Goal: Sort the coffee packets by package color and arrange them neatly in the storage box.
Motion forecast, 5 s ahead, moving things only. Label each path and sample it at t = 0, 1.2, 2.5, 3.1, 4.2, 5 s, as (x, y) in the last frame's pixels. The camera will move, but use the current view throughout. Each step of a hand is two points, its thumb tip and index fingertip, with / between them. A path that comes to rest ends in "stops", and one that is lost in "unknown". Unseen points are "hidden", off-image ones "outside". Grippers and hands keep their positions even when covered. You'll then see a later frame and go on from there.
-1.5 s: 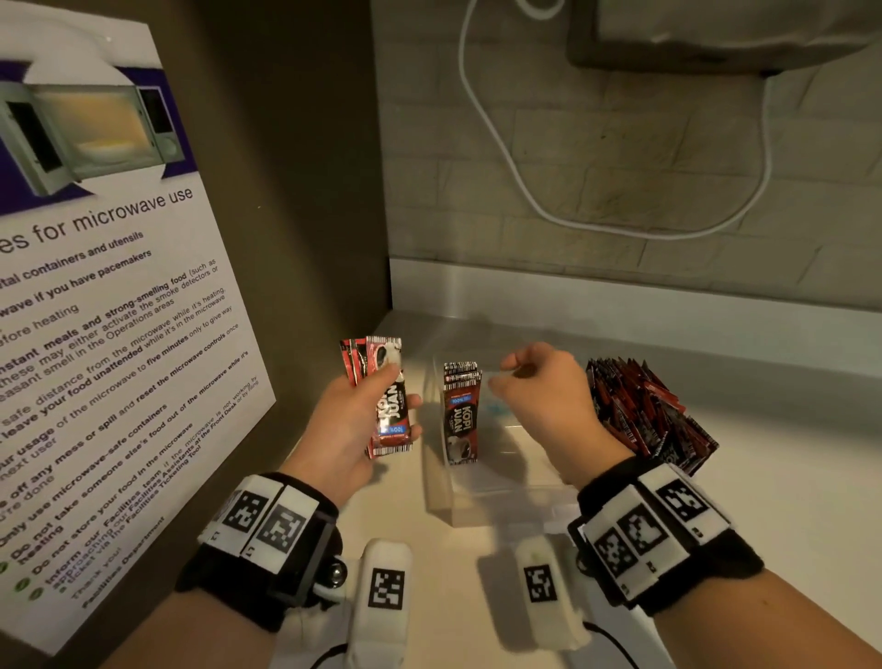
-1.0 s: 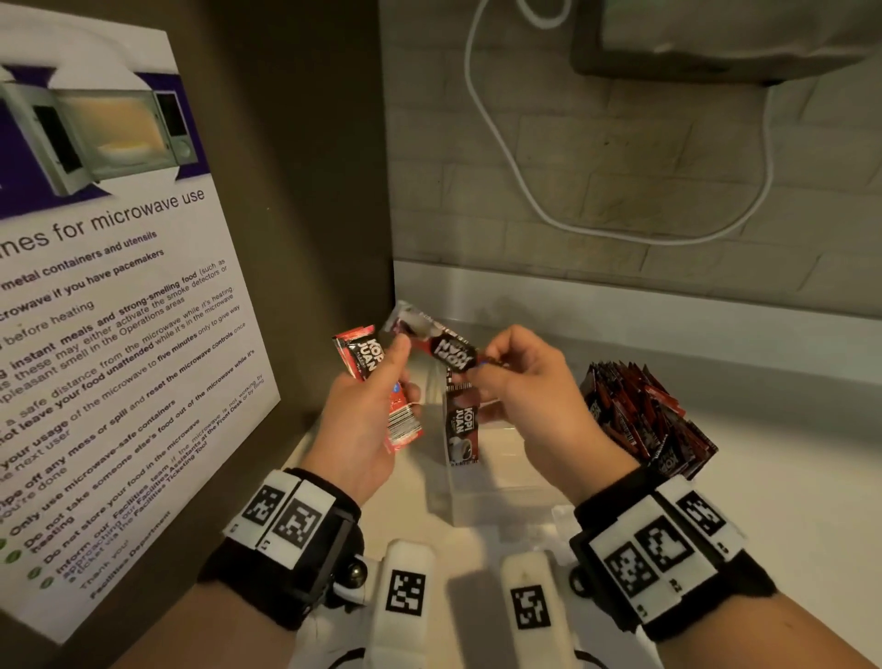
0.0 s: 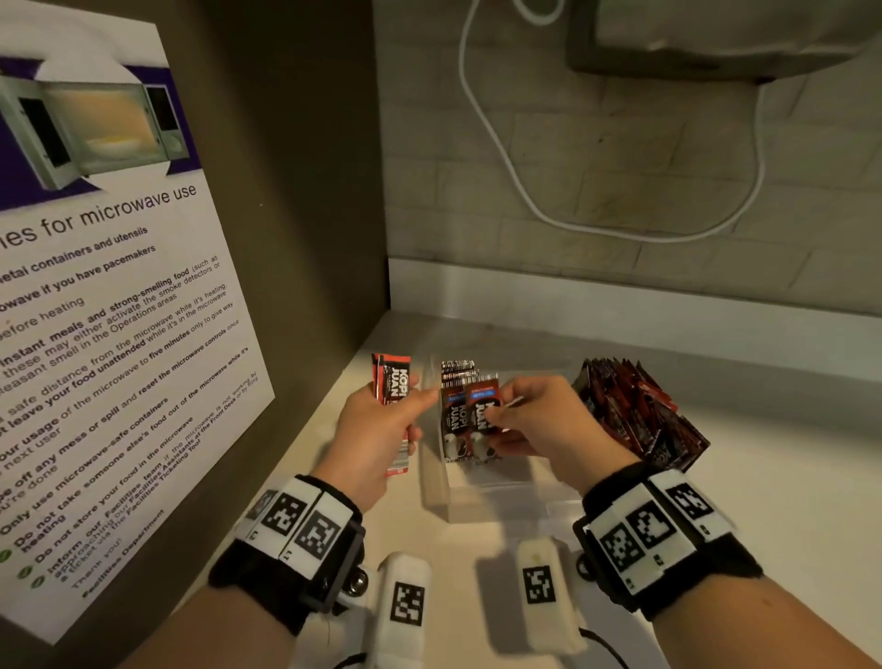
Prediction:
small bunch of red coffee packets: (394, 403) (443, 429) (403, 359) (386, 362) (444, 439) (397, 418)
red and black Kopi Juan packet: hidden hidden (433, 352) (467, 370) hidden (460, 428)
left hand: (437, 388)/(427, 386) (483, 437)/(476, 412) (418, 315)/(446, 332) (434, 349)/(431, 348) (473, 439)/(478, 409) (390, 356)/(431, 394)
right hand: (484, 415)/(490, 411) (456, 436)/(455, 439) (408, 403)/(431, 375) (478, 403)/(483, 396) (450, 444)/(452, 438) (458, 439)/(490, 406)

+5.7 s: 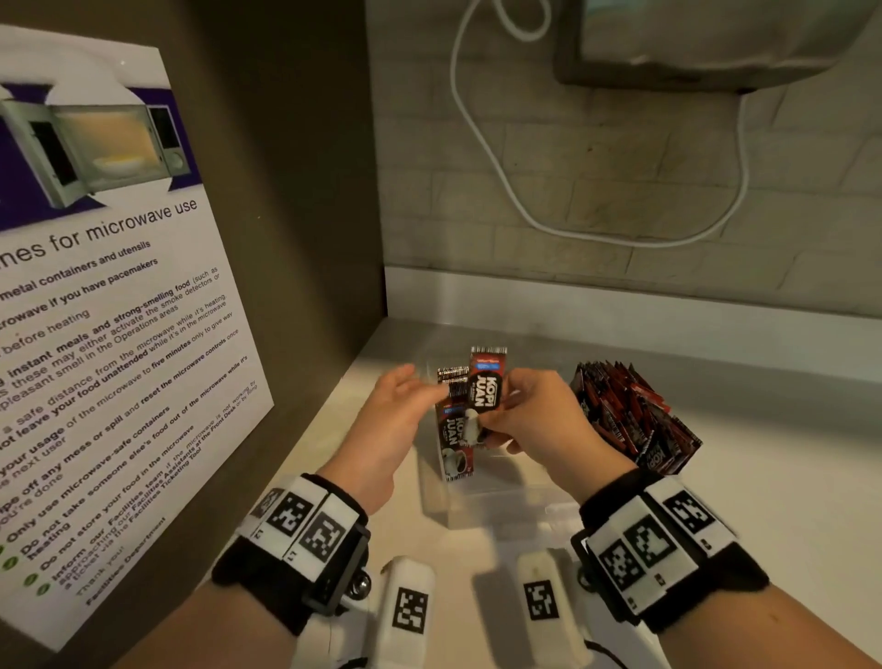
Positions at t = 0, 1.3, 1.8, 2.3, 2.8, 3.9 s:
red and black Kopi Juan packet: (484, 390) (458, 427) (460, 428) (463, 416) stops
left hand: (447, 383)/(422, 360) (452, 442)/(452, 384) (452, 446)/(463, 384) (461, 383)/(422, 320) (640, 485)/(563, 375) (608, 467)/(590, 428)
right hand: (480, 421)/(482, 407) (445, 463)/(448, 444) (454, 467)/(457, 450) (460, 403)/(488, 384) (633, 465)/(596, 327) (617, 465)/(571, 372)

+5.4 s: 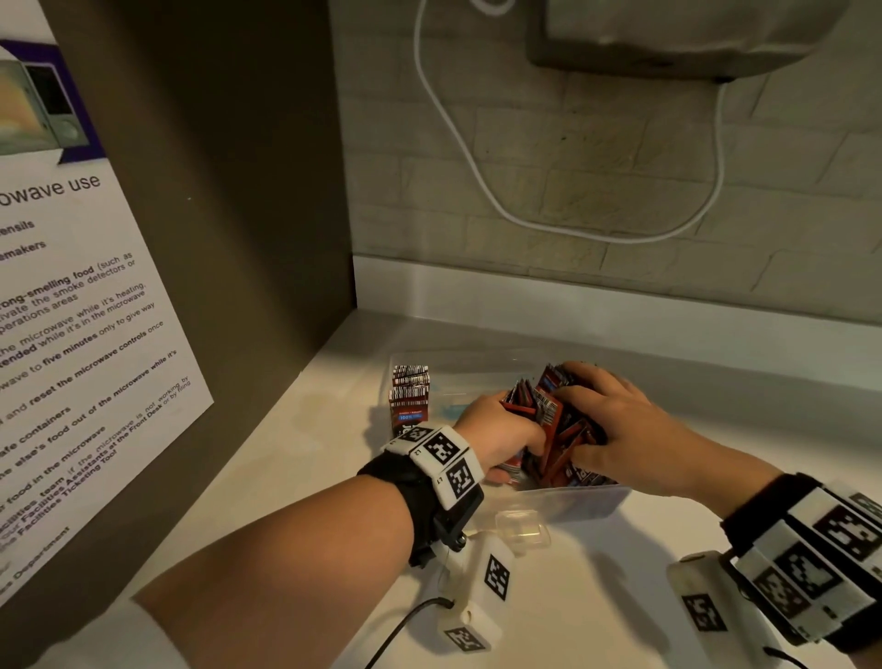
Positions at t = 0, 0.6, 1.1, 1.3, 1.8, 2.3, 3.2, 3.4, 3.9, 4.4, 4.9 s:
thick bunch of red and black coffee packets: (540, 418) (524, 419) (434, 387) (407, 373) (396, 368) (371, 376) (369, 388) (360, 393) (363, 383) (389, 359) (356, 378)
left hand: (542, 445)/(546, 415) (535, 445)/(533, 413) (476, 377)/(474, 375) (458, 359)/(452, 382) (417, 366)/(417, 347) (395, 334)/(374, 305) (371, 333)/(352, 309) (358, 331)/(323, 304) (385, 326)/(365, 311) (418, 338)/(377, 314) (408, 368)/(414, 362)
right hand: (563, 449)/(539, 385) (547, 461)/(533, 391) (436, 461)/(426, 375) (396, 433)/(408, 394) (396, 418)/(412, 332) (366, 427)/(389, 320) (392, 379)/(381, 367) (379, 388)/(367, 366) (345, 461)/(403, 402) (377, 417)/(411, 377) (386, 366)/(391, 345)

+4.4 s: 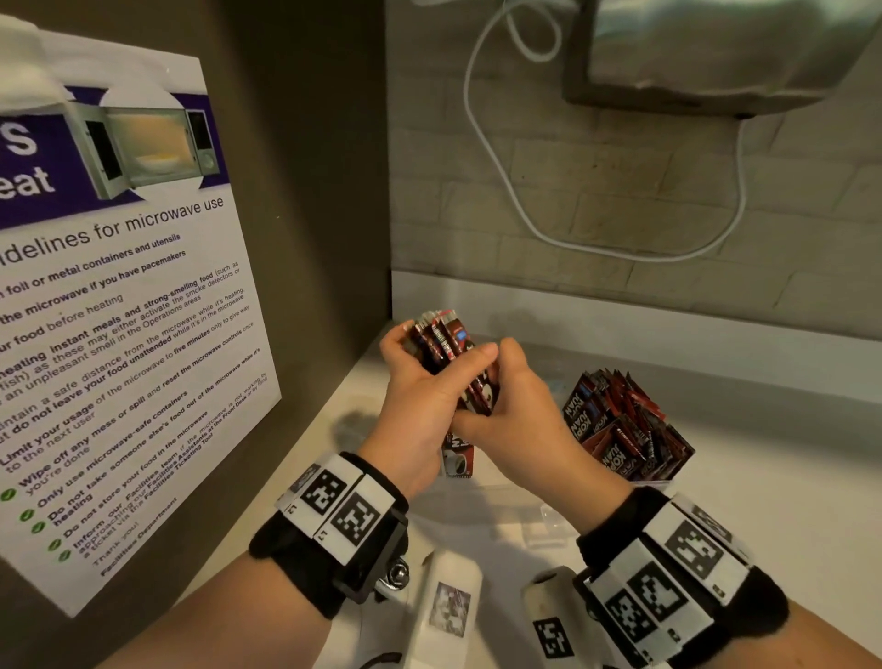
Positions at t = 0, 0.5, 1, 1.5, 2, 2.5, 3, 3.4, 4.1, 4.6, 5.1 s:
thick bunch of red and black coffee packets: (452, 359) (424, 374) (372, 386) (391, 414) (431, 404) (435, 396) (435, 395) (396, 389) (423, 401) (386, 365) (388, 417)
red and black Kopi Juan packet: hidden (456, 371) (511, 400) (464, 438) hidden hidden hidden (459, 438) hidden hidden hidden
red and black Kopi Juan packet: hidden hidden hidden hidden hidden hidden hidden hidden (455, 407) (458, 373) (488, 433)
left hand: (480, 340)/(439, 319) (470, 366)/(474, 361) (421, 369)/(411, 367) (432, 404)/(429, 399) (467, 391)/(475, 381) (468, 387)/(474, 375) (470, 387)/(478, 374) (432, 378)/(432, 364) (474, 414)/(462, 380) (439, 365)/(422, 352) (433, 409)/(423, 396)
right hand: (442, 409)/(473, 374) (453, 363)/(455, 346) (506, 394)/(507, 389) (469, 438)/(481, 430) (447, 451)/(467, 422) (439, 448)/(444, 431) (444, 452)/(439, 436) (443, 477)/(463, 433) (441, 377)/(457, 366) (462, 420)/(469, 413) (488, 449)/(486, 434)

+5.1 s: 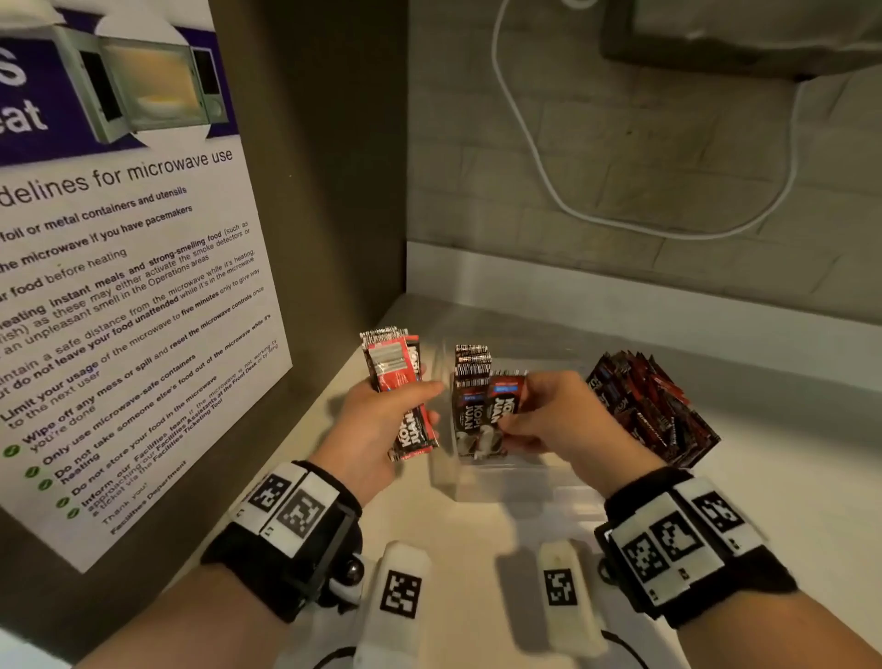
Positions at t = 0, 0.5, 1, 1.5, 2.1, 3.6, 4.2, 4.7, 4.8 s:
thick bunch of red and black coffee packets: (400, 390) (444, 418) (460, 409) (404, 386) (446, 388) (407, 360) (449, 437) (451, 441) (442, 434)
red and black Kopi Juan packet: (502, 411) (491, 414) (481, 417) (471, 420) hidden hidden hidden hidden hidden
red and black Kopi Juan packet: hidden hidden hidden hidden (453, 383) (512, 393) (495, 406) (483, 414) (481, 416)
left hand: (446, 385)/(437, 371) (492, 424)/(483, 406) (505, 416)/(495, 395) (450, 377)/(438, 367) (491, 414)/(477, 361) (459, 365)/(445, 334) (497, 461)/(489, 431) (496, 463)/(485, 432) (492, 454)/(479, 421)
right hand: (501, 427)/(499, 413) (465, 428)/(492, 402) (453, 438)/(456, 422) (463, 454)/(480, 421) (428, 383)/(462, 377) (510, 410)/(505, 401) (458, 441)/(487, 408) (445, 454)/(459, 405) (451, 453)/(464, 405)

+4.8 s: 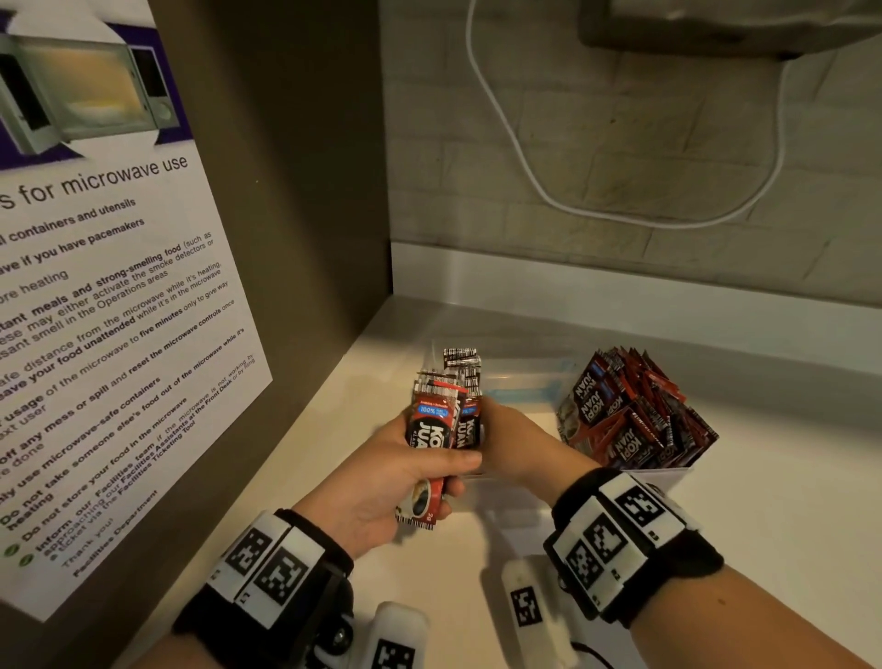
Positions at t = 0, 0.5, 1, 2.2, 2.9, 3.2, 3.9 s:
thick bunch of red and black coffee packets: (430, 446) (393, 396) (400, 364) (439, 403) (399, 365) (417, 337) (393, 357)
red and black Kopi Juan packet: hidden (401, 406) (474, 372) hidden (464, 436) stops
red and black Kopi Juan packet: hidden hidden hidden (448, 415) (409, 372) (464, 372) (472, 392)
left hand: (482, 464)/(468, 429) (409, 362)/(424, 374) (453, 350)/(451, 353) (459, 380)/(480, 390) (411, 334)/(429, 344) (475, 348)/(471, 342) (451, 345)/(436, 345)
right hand: (442, 462)/(454, 411) (481, 358)/(504, 320) (461, 385)/(461, 374) (441, 465)/(455, 413) (491, 364)/(503, 311) (452, 380)/(447, 368) (481, 393)/(467, 373)

